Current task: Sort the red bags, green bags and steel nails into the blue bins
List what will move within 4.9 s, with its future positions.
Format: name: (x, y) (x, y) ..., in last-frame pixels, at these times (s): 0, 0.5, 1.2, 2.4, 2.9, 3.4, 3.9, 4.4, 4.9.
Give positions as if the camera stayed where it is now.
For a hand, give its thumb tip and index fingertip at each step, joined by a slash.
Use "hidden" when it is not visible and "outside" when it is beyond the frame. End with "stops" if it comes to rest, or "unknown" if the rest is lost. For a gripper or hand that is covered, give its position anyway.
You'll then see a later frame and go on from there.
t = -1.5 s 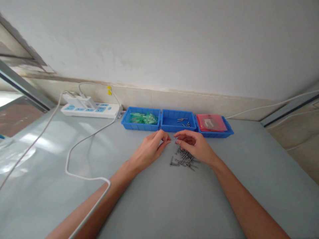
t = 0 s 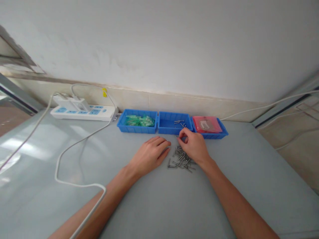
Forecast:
pile of steel nails: (182, 159) (182, 159) (182, 159) (183, 158) (172, 152) (169, 149) stops
steel nail: hidden hidden hidden hidden hidden (181, 143) (185, 134) hidden hidden
left hand: (169, 149)/(171, 147) (168, 146)/(170, 146) (170, 149)/(170, 142) (179, 173)/(183, 150) (176, 159)/(175, 140) (173, 153)/(174, 140) (176, 160)/(180, 147) (177, 162)/(180, 148) (185, 183)/(196, 177)
right hand: (180, 138)/(179, 138) (173, 144)/(181, 134) (182, 130)/(178, 137) (200, 163)/(196, 153) (178, 149)/(174, 147) (183, 141)/(180, 141) (187, 132)/(187, 131) (188, 131)/(188, 120) (197, 155)/(194, 154)

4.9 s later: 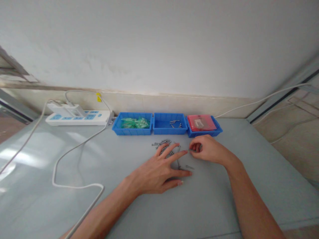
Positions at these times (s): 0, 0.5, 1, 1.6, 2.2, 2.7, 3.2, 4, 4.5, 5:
steel nail: (189, 150) (189, 144) (184, 131) hidden hidden hidden hidden hidden hidden hidden
steel nail: hidden (195, 156) (195, 156) (195, 156) (192, 182) (175, 163) (178, 148) (181, 124) hidden hidden
steel nail: hidden hidden hidden hidden hidden hidden hidden hidden (159, 172) (175, 146)
left hand: (182, 182)/(193, 175) (176, 162)/(178, 148) (176, 159)/(177, 147) (177, 161)/(177, 148) (175, 160)/(177, 147) (169, 152)/(173, 145) (168, 150)/(170, 142) (168, 146)/(169, 143) (163, 143)/(164, 141) (166, 148)/(168, 142)
right hand: (193, 154)/(190, 153) (190, 147)/(188, 148) (182, 135)/(185, 133) (185, 138)/(183, 136) (192, 177)/(191, 170) (180, 166)/(177, 166) (178, 151)/(179, 152) (184, 128)/(183, 124) (164, 172)/(163, 172) (175, 149)/(175, 149)

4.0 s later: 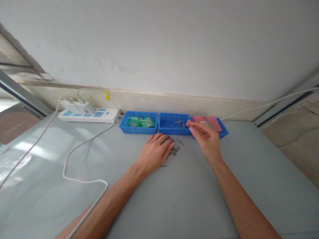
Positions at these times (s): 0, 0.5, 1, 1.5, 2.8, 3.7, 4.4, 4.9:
steel nail: hidden (164, 171) (180, 146) (184, 129) hidden hidden hidden hidden
steel nail: hidden hidden hidden (180, 141) (179, 139) (183, 128) hidden hidden
right hand: (190, 129)/(188, 125) (168, 171)/(167, 172) (180, 149)/(180, 149) (186, 134)/(187, 132) (182, 142)/(183, 141) (187, 130)/(189, 128) (190, 129)/(191, 124) (181, 145)/(178, 141)

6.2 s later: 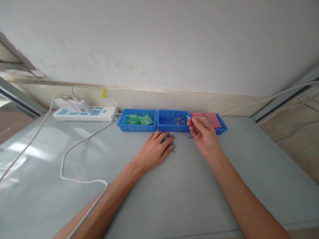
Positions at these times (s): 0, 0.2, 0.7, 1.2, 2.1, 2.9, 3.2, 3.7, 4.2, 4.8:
steel nail: (191, 137) (191, 137) (189, 138) (176, 136) (182, 119) hidden hidden hidden hidden hidden
steel nail: hidden hidden hidden hidden (181, 141) (180, 138) (179, 135) (185, 125) hidden hidden
left hand: (173, 147)/(175, 139) (173, 147)/(175, 139) (173, 147)/(175, 139) (173, 147)/(175, 138) (173, 147)/(175, 138) (173, 147)/(174, 138) (173, 148)/(174, 138) (173, 147)/(174, 138) (170, 142)/(170, 134) (166, 141)/(167, 139)
right hand: (193, 121)/(194, 119) (196, 121)/(196, 117) (194, 139)/(186, 138) (183, 141)/(173, 137) (186, 125)/(186, 118) (183, 141)/(178, 140) (180, 137)/(179, 132) (186, 127)/(188, 126) (183, 130)/(181, 130) (177, 142)/(172, 136)

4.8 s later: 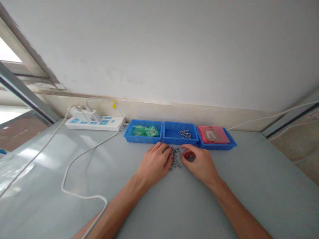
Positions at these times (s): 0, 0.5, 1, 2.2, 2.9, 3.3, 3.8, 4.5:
steel nail: (180, 152) (190, 145) hidden hidden hidden hidden hidden hidden
steel nail: hidden (181, 155) (181, 155) (190, 139) hidden hidden hidden hidden
steel nail: hidden hidden hidden hidden (177, 153) (181, 152) (188, 142) hidden
right hand: (183, 156)/(178, 149) (191, 143)/(192, 141) (192, 142)/(191, 138) (192, 141)/(193, 140) (181, 154)/(175, 151) (187, 152)/(179, 149) (192, 141)/(194, 138) (184, 155)/(179, 153)

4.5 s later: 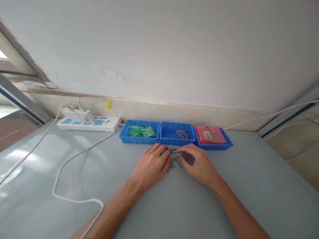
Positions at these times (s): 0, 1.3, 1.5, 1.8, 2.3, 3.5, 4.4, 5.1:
pile of steel nails: (173, 162) (168, 159) (167, 159) (168, 159) (171, 156) stops
steel nail: (179, 164) (179, 164) (179, 164) (178, 161) (181, 148) hidden hidden hidden
left hand: (170, 157)/(171, 155) (172, 176)/(169, 147) (169, 175)/(166, 148) (168, 171)/(167, 152) (170, 162)/(170, 156) (172, 164)/(171, 148) (174, 164)/(177, 155) (173, 164)/(176, 155)
right hand: (181, 156)/(176, 154) (188, 146)/(186, 136) (184, 153)/(180, 149) (184, 166)/(180, 164) (183, 151)/(187, 150) (183, 153)/(176, 150) (190, 147)/(186, 132) (188, 151)/(179, 147)

